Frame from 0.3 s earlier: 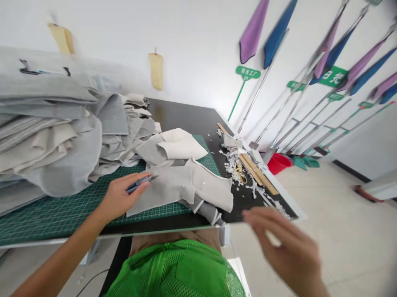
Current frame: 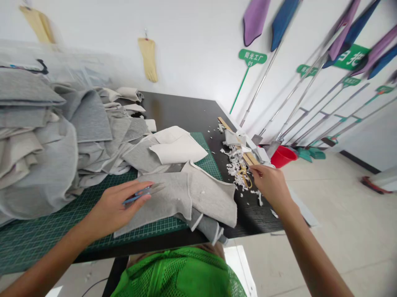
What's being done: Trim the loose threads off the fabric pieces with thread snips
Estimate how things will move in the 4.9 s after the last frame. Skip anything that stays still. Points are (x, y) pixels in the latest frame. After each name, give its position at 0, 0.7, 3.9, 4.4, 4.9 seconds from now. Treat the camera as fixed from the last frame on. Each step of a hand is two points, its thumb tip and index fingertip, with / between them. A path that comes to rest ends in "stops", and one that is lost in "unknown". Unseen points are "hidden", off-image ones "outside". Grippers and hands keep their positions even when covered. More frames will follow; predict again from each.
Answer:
blue thread snips: (143, 194) (148, 189) (149, 192) (153, 193) (155, 186)
left hand: (150, 197)/(154, 186) (149, 191)/(155, 182) (143, 196)/(153, 189) (153, 198)/(163, 186) (156, 190)/(162, 184)
right hand: (255, 169)/(249, 170) (205, 191)/(200, 195) (246, 175)/(247, 171) (238, 191)/(233, 184) (224, 217)/(219, 205)

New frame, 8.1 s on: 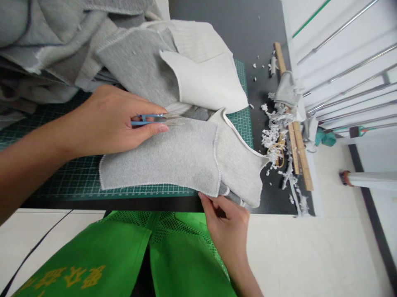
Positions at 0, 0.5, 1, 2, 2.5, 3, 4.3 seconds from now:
blue thread snips: (153, 120) (152, 123) (152, 126) (157, 130) (159, 137) (186, 148) hidden
right hand: (204, 194)/(207, 216) (234, 228)/(232, 229) (304, 178)/(300, 179) unknown

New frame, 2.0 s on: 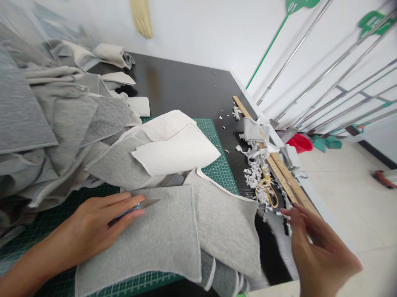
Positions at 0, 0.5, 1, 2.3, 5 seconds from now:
blue thread snips: (136, 207) (139, 214) (161, 225) hidden (100, 196)
grey fabric piece with white stitched edge: (149, 235) (149, 235) (149, 235) (149, 235) (159, 99)
bunch of pale and dark grey fabric pieces: (226, 227) (226, 227) (226, 227) (226, 227) (155, 124)
left hand: (135, 211)/(145, 199) (135, 221)/(148, 204) (154, 230)/(168, 211) (241, 296)/(238, 287) (107, 197)/(117, 187)

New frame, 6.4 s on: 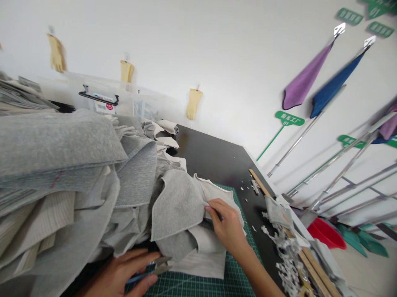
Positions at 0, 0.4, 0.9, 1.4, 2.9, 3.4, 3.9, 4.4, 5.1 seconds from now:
blue thread snips: (152, 269) (151, 268) (150, 266) (149, 267) (141, 294) outside outside outside outside
grey fabric piece with white stitched edge: (179, 202) (212, 203) (224, 192) outside outside outside stops
left hand: (153, 276)/(160, 256) (152, 274)/(160, 257) (154, 271)/(162, 255) (159, 271)/(164, 255) outside/(163, 275) outside outside outside outside
right hand: (209, 206)/(204, 211) (243, 190)/(236, 190) (260, 166)/(251, 168) outside outside outside outside outside outside

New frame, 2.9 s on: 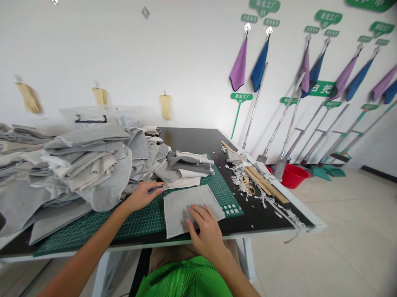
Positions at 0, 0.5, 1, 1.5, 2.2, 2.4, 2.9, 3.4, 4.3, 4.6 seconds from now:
blue thread snips: (156, 189) (179, 196) (178, 194) (177, 194) (178, 195) (178, 195) (176, 195) (178, 197) (179, 199) (184, 199)
left hand: (165, 189)/(165, 185) (184, 198)/(187, 197) (182, 198)/(184, 193) (183, 199)/(182, 193) (183, 199)/(182, 193) (183, 199)/(182, 192) (182, 198)/(182, 193) (182, 201)/(183, 195) (184, 202)/(184, 196) (185, 202)/(189, 199)
right hand: (188, 221)/(185, 211) (224, 212)/(219, 207) (248, 228)/(248, 225) (253, 221)/(254, 225) (250, 205)/(249, 208) (250, 199)/(248, 200) (251, 206)/(247, 203) (230, 212)/(225, 209) (228, 211)/(223, 210) (222, 206)/(217, 203)

